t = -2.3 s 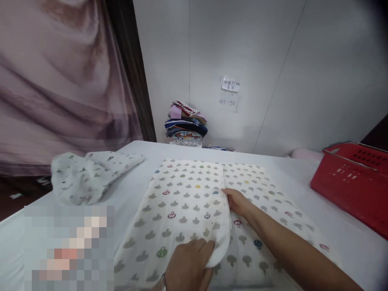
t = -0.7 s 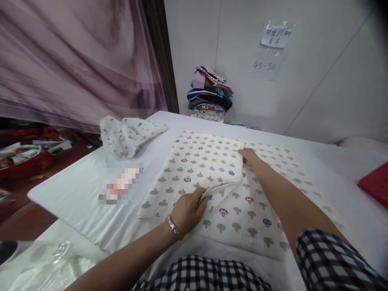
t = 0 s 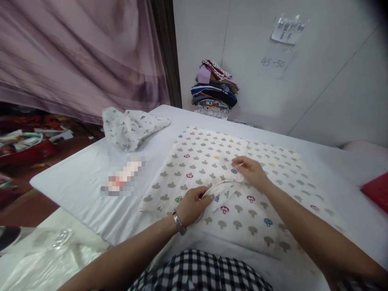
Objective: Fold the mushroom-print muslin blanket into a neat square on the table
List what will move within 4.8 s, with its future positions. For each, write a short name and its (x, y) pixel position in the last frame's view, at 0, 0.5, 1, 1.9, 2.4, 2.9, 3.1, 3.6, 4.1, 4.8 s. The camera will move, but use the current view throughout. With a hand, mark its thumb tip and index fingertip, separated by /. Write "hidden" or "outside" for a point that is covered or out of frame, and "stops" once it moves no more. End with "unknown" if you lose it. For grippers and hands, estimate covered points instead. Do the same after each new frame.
mushroom-print muslin blanket: (230, 182) (236, 177) (239, 176) (230, 185) (222, 179) (221, 171) (241, 169) (246, 170) (238, 173) (261, 186)
left hand: (213, 196)/(213, 201) (221, 202)/(221, 206) (228, 205)/(232, 211) (230, 221)/(234, 221) (230, 225)/(225, 223) (269, 224)/(268, 220) (315, 236)/(314, 230) (339, 253)/(334, 253) unknown
right hand: (236, 164)/(231, 162) (231, 196)/(227, 195) (239, 204)/(231, 201) (248, 171)/(242, 164) (238, 141)/(239, 143) (262, 133)/(268, 124) (285, 131)/(291, 122) (297, 145)/(302, 136) (297, 152)/(302, 145) (324, 193)/(332, 185)

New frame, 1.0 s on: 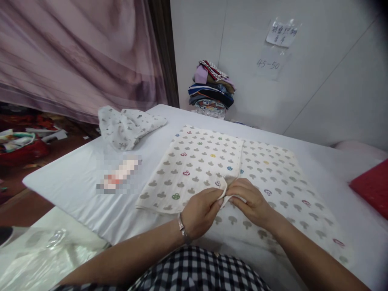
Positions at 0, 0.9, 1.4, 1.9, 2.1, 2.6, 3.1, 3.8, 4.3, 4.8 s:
mushroom-print muslin blanket: (233, 172) (226, 182) (218, 177) (217, 169) (236, 167) (242, 169) (234, 171) (255, 183) (251, 184) (252, 186)
left hand: (222, 199)/(226, 206) (224, 215)/(228, 216) (225, 221)/(220, 219) (262, 218)/(262, 215) (304, 228)/(304, 223) (328, 245)/(323, 245) unknown
right hand: (233, 198)/(225, 196) (243, 169)/(238, 162) (234, 141)/(235, 142) (257, 132)/(263, 124) (279, 131)/(285, 122) (290, 143)/(295, 136) (290, 151)/(295, 144) (315, 189)/(323, 182) (339, 227)/(343, 214) (338, 232)/(347, 219)

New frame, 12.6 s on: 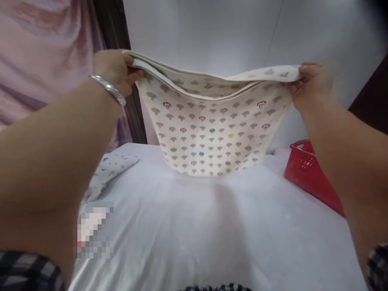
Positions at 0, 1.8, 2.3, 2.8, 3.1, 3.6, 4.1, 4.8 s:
mushroom-print muslin blanket: (212, 121) (194, 197) (192, 200) (190, 202) (220, 194) (230, 195) (237, 191) (235, 191)
right hand: (303, 73)/(302, 69) (246, 268)/(242, 266) (251, 179)/(252, 177) (239, 173)/(241, 170) (272, 180)/(276, 179) (289, 189)/(297, 189) (253, 229)/(248, 217) (234, 226)/(233, 218)

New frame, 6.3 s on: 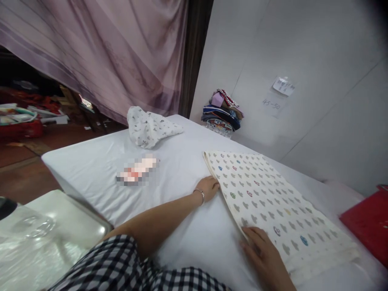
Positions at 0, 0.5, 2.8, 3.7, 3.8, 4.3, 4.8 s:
mushroom-print muslin blanket: (267, 202) (264, 193) (264, 193) (264, 188) (265, 190) (265, 192) (267, 192)
left hand: (218, 185)/(220, 186) (221, 191)/(225, 189) (220, 194)/(224, 189) (222, 197)/(227, 194) (223, 198)/(227, 195) (231, 204)/(232, 205) (237, 208)/(237, 210)
right hand: (248, 242)/(244, 229) (252, 203)/(251, 192) (293, 197)/(295, 192) (239, 220)/(239, 206) (244, 216)/(241, 211) (251, 215)/(246, 210) (253, 222)/(247, 215)

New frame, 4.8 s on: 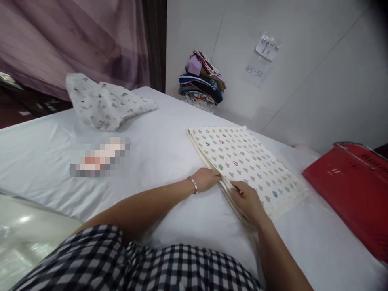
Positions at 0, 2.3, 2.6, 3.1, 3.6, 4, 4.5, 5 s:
mushroom-print muslin blanket: (246, 162) hidden (218, 152) (219, 152) (210, 153) (206, 156) (207, 155) (209, 153)

